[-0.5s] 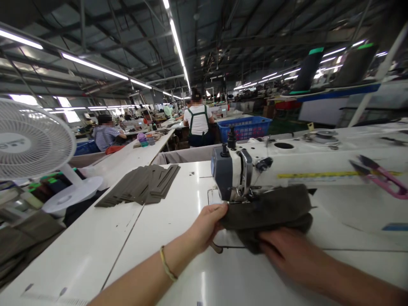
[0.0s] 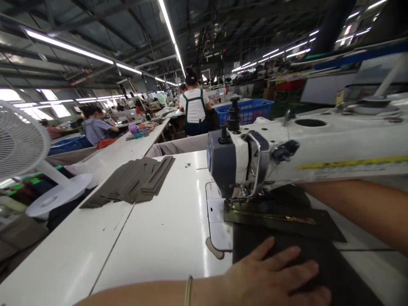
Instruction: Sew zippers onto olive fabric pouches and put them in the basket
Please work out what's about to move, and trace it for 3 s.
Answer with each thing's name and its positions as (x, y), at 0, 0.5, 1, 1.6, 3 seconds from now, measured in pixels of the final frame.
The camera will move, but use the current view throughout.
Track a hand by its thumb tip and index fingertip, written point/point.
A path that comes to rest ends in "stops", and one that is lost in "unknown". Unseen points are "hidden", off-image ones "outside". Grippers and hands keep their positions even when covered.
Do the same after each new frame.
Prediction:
olive zippered fabric pouch: (287, 234) (294, 247) (287, 240) (289, 241) (283, 239)
left hand: outside/(322, 296) (244, 236)/(243, 229) (233, 222)/(236, 223) (235, 221)/(236, 223) (232, 219)/(232, 221)

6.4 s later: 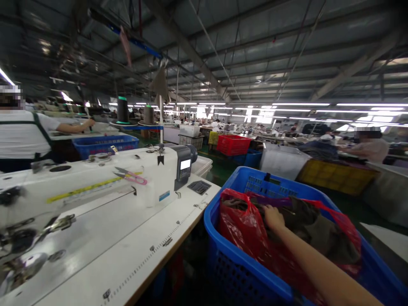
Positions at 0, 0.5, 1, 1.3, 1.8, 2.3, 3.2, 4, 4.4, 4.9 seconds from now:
olive zippered fabric pouch: (290, 221) (284, 216) (187, 245) outside outside outside outside outside outside (94, 299)
right hand: (260, 211)/(262, 208) (279, 185)/(282, 190) (189, 209)/(191, 217) outside/(99, 291) outside (94, 300)/(113, 289) outside (21, 299)/(27, 301) (102, 249)/(118, 248) (105, 235)/(111, 234)

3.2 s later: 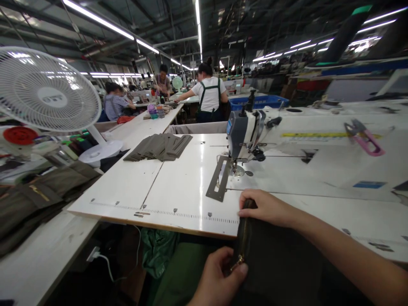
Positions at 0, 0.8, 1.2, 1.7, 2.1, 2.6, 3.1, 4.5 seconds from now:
olive zippered fabric pouch: (277, 259) (283, 228) (287, 222) (277, 205) (275, 199) (274, 202) (271, 204) (272, 209)
olive slotted zipper facing strip: (219, 178) (219, 178) (219, 178) (219, 178) (219, 178) (219, 178) (218, 176) (245, 211)
left hand: (249, 269)/(243, 265) (268, 245)/(255, 195) (264, 256)/(255, 190) (257, 236)/(246, 181) (257, 235)/(244, 180) (261, 243)/(253, 192) (223, 210)/(223, 188) (234, 188)/(241, 186)
right hand: (237, 214)/(241, 212) (247, 175)/(242, 177) (287, 179)/(294, 187) (279, 170)/(279, 172) (256, 197)/(252, 179) (251, 196)/(244, 181) (250, 196)/(243, 182) (252, 197)/(239, 182)

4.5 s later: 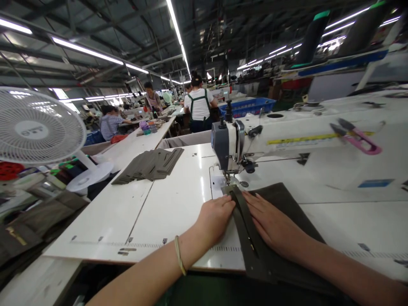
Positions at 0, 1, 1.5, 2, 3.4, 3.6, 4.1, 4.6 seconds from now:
olive zippered fabric pouch: (274, 229) (276, 215) (279, 220) (275, 222) (263, 200) stops
olive slotted zipper facing strip: (247, 231) (230, 234) (235, 234) (244, 233) (242, 218) (239, 219) (232, 216) (240, 216)
left hand: (229, 207)/(236, 204) (233, 208)/(239, 205) (232, 208)/(241, 205) (234, 209)/(238, 208) (233, 193)/(236, 191) stops
right hand: (251, 215)/(235, 199) (245, 211)/(235, 191) (250, 210)/(237, 193) (252, 218)/(236, 198) (249, 200)/(234, 181) (242, 195)/(231, 181) (240, 197)/(232, 183) (245, 201)/(232, 183)

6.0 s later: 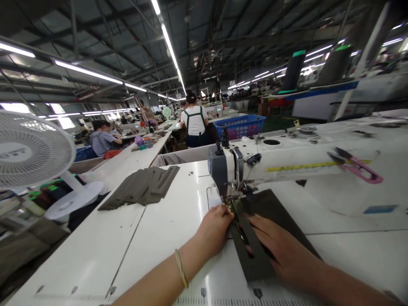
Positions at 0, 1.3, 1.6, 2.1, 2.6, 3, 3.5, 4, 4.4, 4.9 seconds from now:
olive zippered fabric pouch: (271, 228) (275, 234) (272, 223) (262, 213) (263, 209) (258, 208) (261, 210) (263, 209) (259, 212) (261, 208)
olive slotted zipper facing strip: (245, 238) (244, 234) (242, 225) (237, 215) (238, 211) (237, 215) stops
left hand: (229, 223)/(235, 220) (239, 241)/(239, 238) (235, 232)/(237, 230) (231, 221)/(234, 218) (231, 221)/(233, 223) (231, 230)/(235, 220) (233, 229)/(239, 223) (234, 230)/(239, 224) (231, 233)/(238, 231) (229, 230)/(238, 228)
right hand: (253, 245)/(236, 227) (264, 281)/(251, 281) (257, 262)/(249, 267) (247, 237)/(242, 242) (239, 223)/(236, 217) (242, 211)/(240, 215) (241, 204)/(243, 208) (240, 198)/(244, 202) (255, 231)/(243, 227) (254, 226)/(242, 225)

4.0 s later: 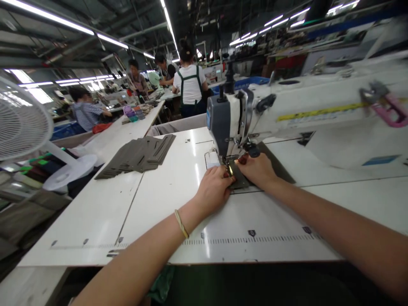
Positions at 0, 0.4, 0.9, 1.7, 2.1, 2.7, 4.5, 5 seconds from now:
olive zippered fabric pouch: (260, 167) (257, 169) (258, 165) (260, 162) (256, 161) (252, 159) (276, 172) (270, 181)
olive slotted zipper facing strip: (236, 173) (234, 176) (235, 175) (234, 170) (232, 168) (230, 166) (267, 161) (270, 176)
left hand: (230, 187)/(236, 182) (228, 190)/(234, 188) (225, 187)/(234, 185) (226, 181)/(233, 180) (226, 175)/(228, 175) (223, 174)/(227, 174) (217, 166)/(220, 176) (281, 223)/(288, 211)
right hand: (237, 159)/(240, 164) (251, 186)/(239, 184) (251, 182)/(238, 183) (247, 177)/(241, 184) (246, 171)/(239, 177) (243, 167)/(236, 170) unknown

